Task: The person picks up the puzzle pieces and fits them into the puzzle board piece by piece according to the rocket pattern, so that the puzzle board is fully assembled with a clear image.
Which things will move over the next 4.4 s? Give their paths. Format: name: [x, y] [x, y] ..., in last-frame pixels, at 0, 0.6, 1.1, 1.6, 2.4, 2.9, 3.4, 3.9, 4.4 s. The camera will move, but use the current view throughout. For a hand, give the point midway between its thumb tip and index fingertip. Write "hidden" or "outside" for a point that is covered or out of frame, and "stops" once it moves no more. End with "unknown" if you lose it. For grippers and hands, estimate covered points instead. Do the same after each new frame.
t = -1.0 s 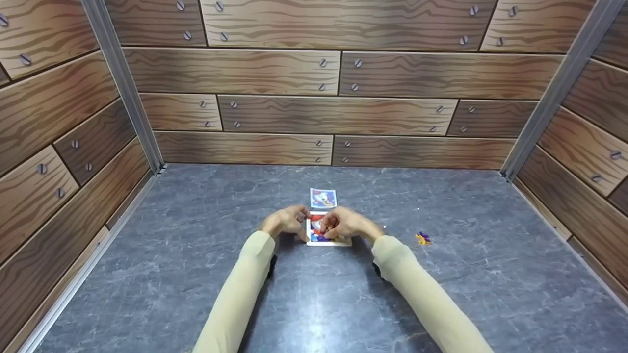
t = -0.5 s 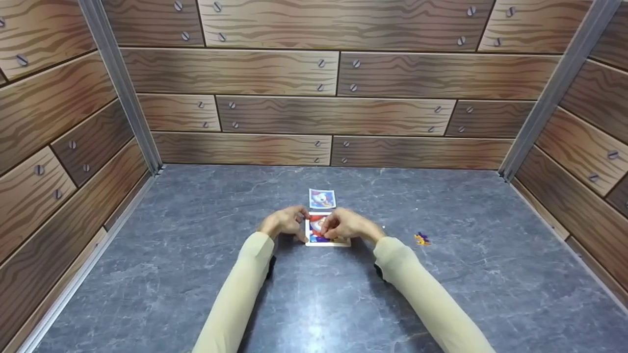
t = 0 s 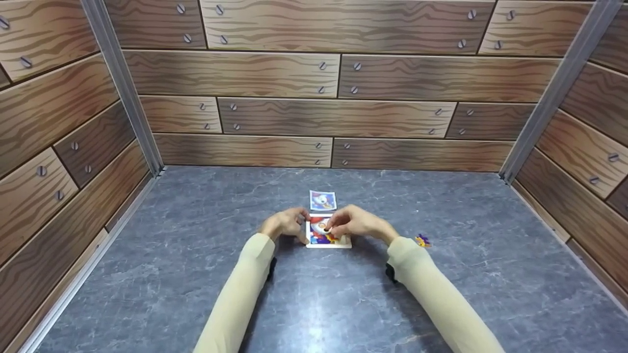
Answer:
purple and orange puzzle piece: [423, 241] [423, 241] [423, 241] [423, 241] [423, 240] [422, 239] [414, 236] [399, 234] [390, 232]
right hand: [339, 235] [358, 240] [383, 234] [401, 235] [425, 243] [426, 246] [416, 241] [400, 238] [391, 235]

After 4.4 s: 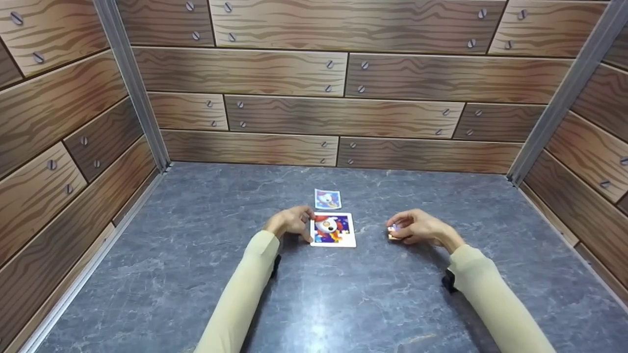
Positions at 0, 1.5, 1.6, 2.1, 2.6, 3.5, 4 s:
purple and orange puzzle piece: [394, 232] [353, 233] [350, 233] [347, 236] stops
right hand: [395, 235] [358, 234] [355, 234] [351, 237] [349, 238] [351, 233] [353, 232]

